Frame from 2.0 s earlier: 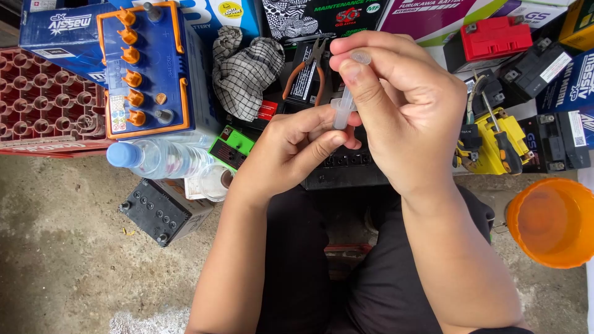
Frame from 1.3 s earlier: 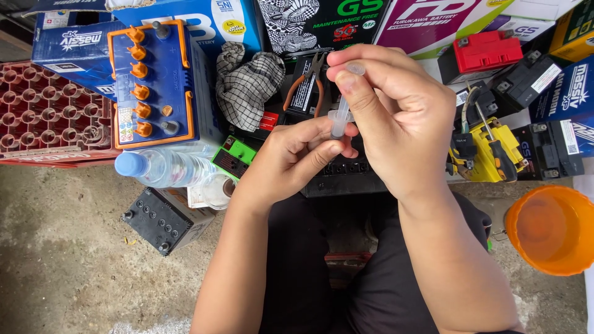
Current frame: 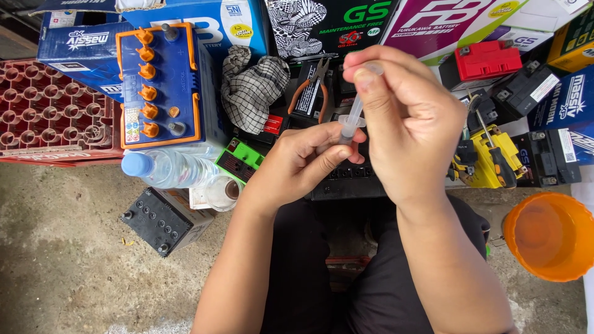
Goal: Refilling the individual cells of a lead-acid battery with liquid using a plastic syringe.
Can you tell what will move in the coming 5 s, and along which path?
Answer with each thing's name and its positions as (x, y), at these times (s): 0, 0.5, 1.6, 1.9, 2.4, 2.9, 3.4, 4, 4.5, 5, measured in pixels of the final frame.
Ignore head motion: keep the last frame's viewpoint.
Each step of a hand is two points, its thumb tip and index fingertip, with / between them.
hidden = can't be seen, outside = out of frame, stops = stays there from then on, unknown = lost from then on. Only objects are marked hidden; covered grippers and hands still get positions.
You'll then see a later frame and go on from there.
clear plastic syringe with needle: (351, 122) (350, 122) (348, 122) (349, 122) (349, 123) (349, 125) (339, 131) (483, 293) outside outside
left hand: (348, 154)/(361, 137) (347, 153)/(361, 138) (344, 152)/(361, 138) (346, 152)/(360, 137) (346, 153)/(359, 142) (345, 154)/(363, 131) (350, 162)/(363, 128) (496, 287)/(507, 291) (546, 321)/outside (581, 318)/(591, 309)
right hand: (365, 68)/(349, 71) (365, 59)/(349, 62) (364, 59)/(348, 62) (365, 58)/(349, 62) (365, 58)/(349, 62) (362, 68)/(348, 63) (456, 150)/(451, 85) outside/(575, 301) outside outside

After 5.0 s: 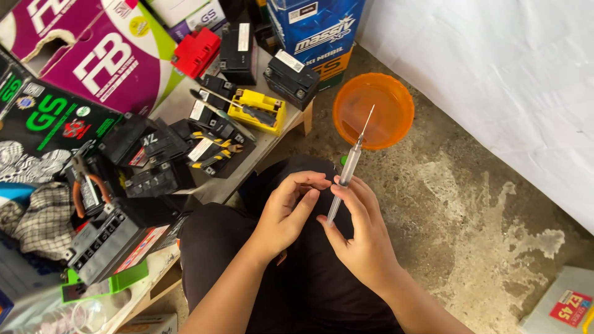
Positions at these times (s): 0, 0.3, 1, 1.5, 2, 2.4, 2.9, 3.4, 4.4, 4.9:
clear plastic syringe with needle: (346, 176) (363, 169) (365, 156) (368, 150) (366, 142) (364, 141) (364, 140) (371, 139) (379, 136) (383, 135)
left hand: (315, 192)/(322, 178) (333, 183)/(341, 169) (357, 178)/(354, 155) (347, 142)/(346, 137) (347, 142)/(352, 139) (345, 141)/(348, 135) (341, 137)/(349, 133) (340, 139)/(347, 133) stops
right hand: (323, 216)/(333, 188) (339, 204)/(351, 182) (330, 198)/(357, 154) (342, 178)/(364, 142) (348, 160)/(366, 130) (347, 156)/(358, 133) (347, 155)/(356, 135) (357, 149)/(364, 134) (375, 143)/(377, 131) (378, 142)/(380, 132)

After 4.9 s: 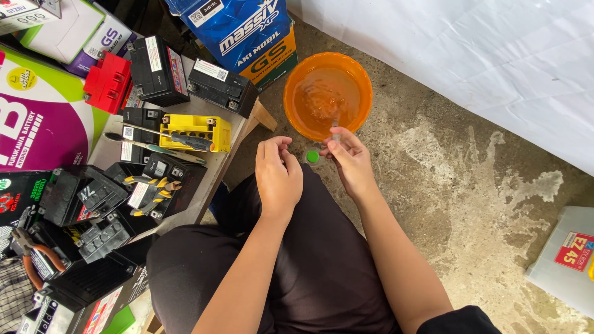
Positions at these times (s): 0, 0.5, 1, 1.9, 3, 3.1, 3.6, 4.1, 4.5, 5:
clear plastic syringe with needle: (335, 132) (331, 135) (315, 138) (335, 127) (328, 127) (329, 124) (322, 134) (255, 164) (124, 242) (73, 249)
left hand: (283, 155)/(288, 144) (283, 154)/(287, 143) (283, 153)/(287, 143) (283, 154)/(287, 143) (281, 153)/(287, 143) (282, 153)/(287, 144) (278, 156)/(283, 145) (235, 210)/(226, 191) outside outside
right hand: (330, 143)/(332, 128) (325, 144)/(327, 131) (310, 148)/(312, 135) (329, 133)/(330, 126) (325, 135)/(326, 130) (324, 132)/(326, 128) (319, 141)/(320, 138) (253, 196)/(257, 159) (128, 267)/(100, 253) (78, 264)/(54, 258)

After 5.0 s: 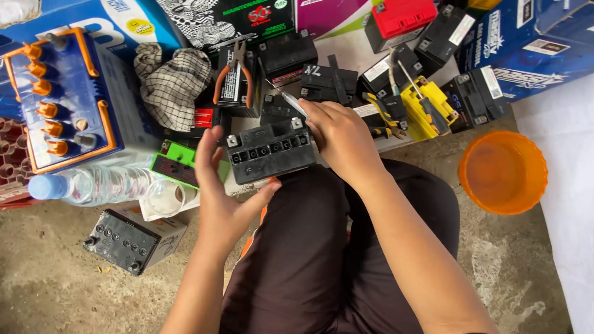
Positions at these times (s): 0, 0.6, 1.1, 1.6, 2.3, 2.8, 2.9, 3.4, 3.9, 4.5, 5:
clear plastic syringe with needle: (293, 103) (291, 111) (308, 102) (307, 108) stops
small black battery with open cells and red-white label: (271, 153) (273, 154) (269, 156) (275, 177) (579, 244) (549, 186) (543, 187) (536, 182) (546, 186) (552, 192) (530, 197)
left hand: (275, 184)/(210, 131) (278, 181)/(243, 131) (286, 184)/(240, 132) (290, 219)/(249, 148) outside/(592, 217) (502, 234)/(523, 218) (499, 231)/(520, 216) (496, 227)/(516, 220) (497, 227)/(515, 221) (499, 226)/(515, 225) (496, 228)/(508, 228)
right hand: (310, 122)/(300, 101) (309, 135)/(303, 112) (312, 136)/(306, 116) (347, 187)/(363, 141) outside (545, 181)/(585, 178) (540, 180)/(574, 178) (531, 173)/(568, 170) (544, 177)/(580, 176) (549, 179)/outside (531, 185)/(568, 190)

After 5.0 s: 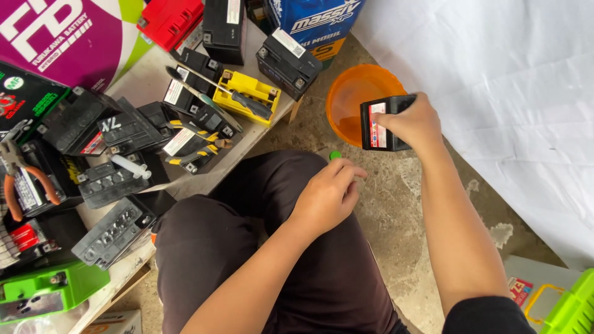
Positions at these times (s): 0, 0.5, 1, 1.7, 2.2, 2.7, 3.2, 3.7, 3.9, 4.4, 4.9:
clear plastic syringe with needle: (130, 166) (130, 166) (130, 166) (130, 166) (130, 166) (124, 164) (132, 153) (142, 180) (162, 196) (90, 259) (71, 278)
small black battery with open cells and red-white label: (388, 123) (387, 157) (216, 287) (38, 315) (21, 290) (29, 284) (26, 288) (18, 286) (20, 286) (1, 307) (1, 307)
left hand: (353, 182)/(361, 176) (395, 206)/(359, 167) outside/(173, 271) (80, 331)/(2, 305) (83, 304)/(4, 276) (90, 298)/(25, 264) (86, 302)/(17, 265) (82, 300)/(12, 263) (82, 300)/(10, 262) outside outside
right hand: (372, 120)/(407, 103) (414, 149)/(406, 130) (260, 301)/(244, 195) (116, 283)/(62, 246) (100, 282)/(45, 229) (116, 184)/(81, 159) (130, 174)/(109, 153) (122, 212)/(102, 174) (138, 234)/(127, 189) (48, 309)/(4, 281) outside

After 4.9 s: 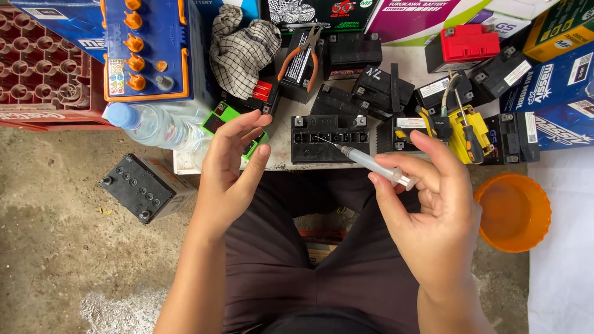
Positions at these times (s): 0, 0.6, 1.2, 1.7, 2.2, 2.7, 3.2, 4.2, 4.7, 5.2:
clear plastic syringe with needle: (373, 165) (344, 171) (307, 137) (323, 110) (326, 108) (324, 109) (324, 116) (321, 115) stops
left hand: (265, 148)/(257, 116) (279, 165)/(280, 142) (309, 152)/(307, 135) (310, 121)/(325, 77) (324, 102)/(350, 94) (324, 96)/(337, 97) (325, 109)/(344, 99) (323, 105)/(323, 104) (318, 104)/(320, 104) (319, 101)/(316, 104)
right hand: (376, 177)/(414, 140) (330, 181)/(362, 142) (306, 149)/(305, 119) (326, 117)/(325, 96) (333, 96)/(326, 88) (327, 102)/(320, 88) (329, 111)/(319, 86) (318, 93)/(318, 91) (315, 92)/(316, 87) (315, 101)/(313, 91)

